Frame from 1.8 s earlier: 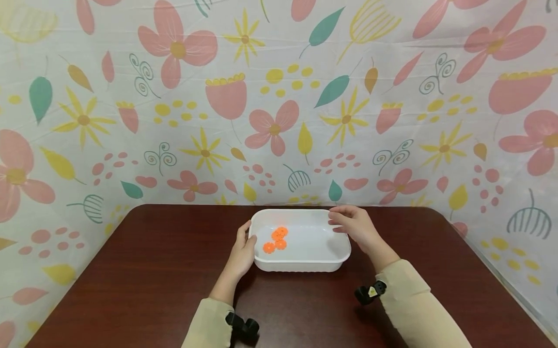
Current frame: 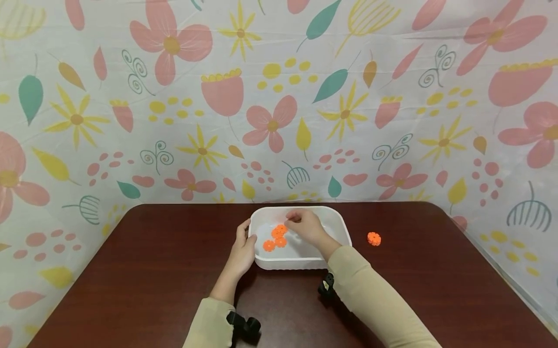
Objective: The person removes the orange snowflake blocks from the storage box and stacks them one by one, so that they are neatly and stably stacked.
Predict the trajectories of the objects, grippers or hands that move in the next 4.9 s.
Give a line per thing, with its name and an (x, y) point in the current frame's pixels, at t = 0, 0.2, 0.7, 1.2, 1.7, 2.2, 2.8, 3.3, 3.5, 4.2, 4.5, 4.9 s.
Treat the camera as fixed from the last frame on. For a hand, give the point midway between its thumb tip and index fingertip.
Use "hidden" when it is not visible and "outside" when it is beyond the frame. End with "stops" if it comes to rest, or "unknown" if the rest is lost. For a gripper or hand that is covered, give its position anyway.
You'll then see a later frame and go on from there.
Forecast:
orange snowflake block: (282, 228) (282, 228) (282, 230) (284, 233) (284, 233) (285, 233) (286, 229) (291, 223) (294, 222) (314, 218) (318, 215) (326, 213)
right hand: (295, 221) (294, 224) (290, 231) (292, 235) (296, 233) (297, 232) (296, 227) (301, 220) (305, 219) (324, 214) (329, 211) (335, 208)

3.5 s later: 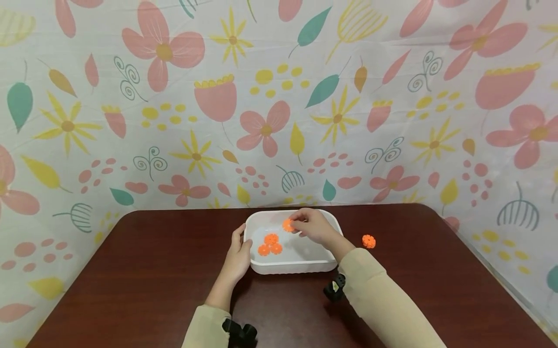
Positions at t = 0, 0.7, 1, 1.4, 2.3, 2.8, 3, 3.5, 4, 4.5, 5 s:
orange snowflake block: (289, 225) (308, 221) (312, 218) (320, 216) (337, 218) (350, 219) (353, 221) (359, 225) (372, 226) (371, 233) (370, 234)
right hand: (299, 222) (319, 216) (324, 214) (330, 211) (350, 213) (362, 216) (366, 218) (372, 221) (384, 223) (385, 228) (383, 231)

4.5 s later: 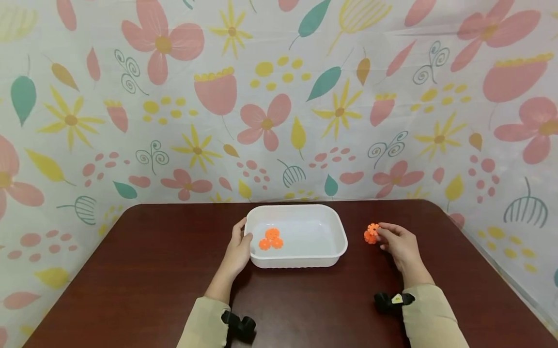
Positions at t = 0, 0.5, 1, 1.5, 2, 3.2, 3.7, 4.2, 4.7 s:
right hand: (387, 225) (386, 227) (386, 228) (386, 230) (387, 230) (380, 219) (360, 209) (339, 208) (316, 209)

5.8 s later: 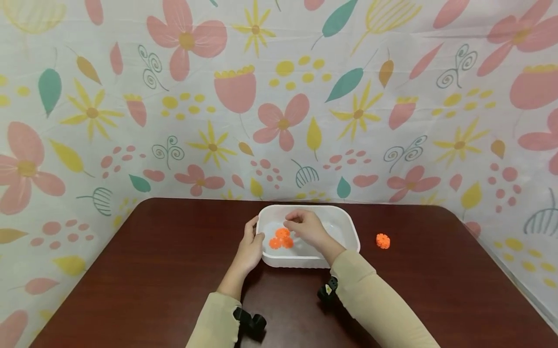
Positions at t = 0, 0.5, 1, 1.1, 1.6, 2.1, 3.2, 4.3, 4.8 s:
orange snowflake block: (282, 232) (282, 232) (282, 232) (282, 232) (283, 232) (283, 234) (284, 237) (304, 228) (315, 227)
right hand: (294, 221) (295, 225) (296, 228) (296, 228) (291, 233) (290, 238) (296, 236) (313, 225) (324, 224)

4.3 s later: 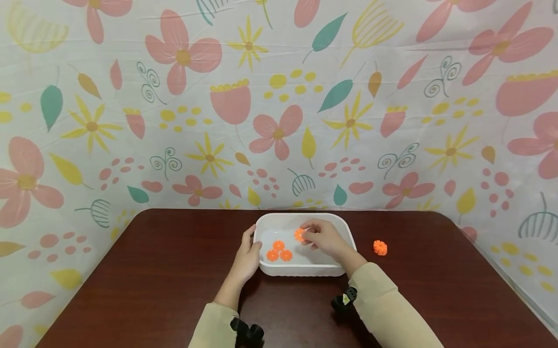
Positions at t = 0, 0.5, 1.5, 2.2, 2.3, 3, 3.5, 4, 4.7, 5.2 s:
orange snowflake block: (301, 235) (312, 234) (332, 225) (354, 226) (358, 226) (374, 228) (382, 235) (383, 236) (381, 242) (380, 243)
right hand: (309, 231) (321, 230) (342, 222) (366, 223) (369, 223) (386, 226) (395, 231) (396, 234) (396, 237) (396, 239)

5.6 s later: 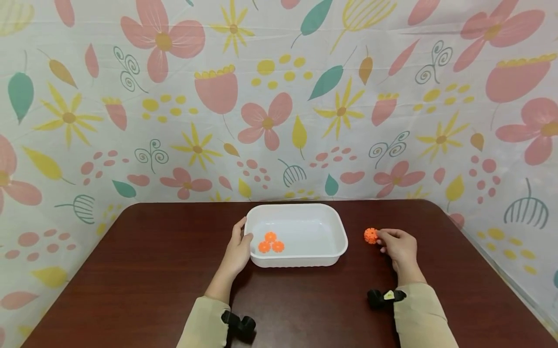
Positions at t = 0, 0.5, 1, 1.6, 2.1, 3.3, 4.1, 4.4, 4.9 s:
right hand: (387, 230) (388, 229) (390, 222) (375, 214) (353, 206) (314, 214) (292, 219) (290, 225) (288, 240)

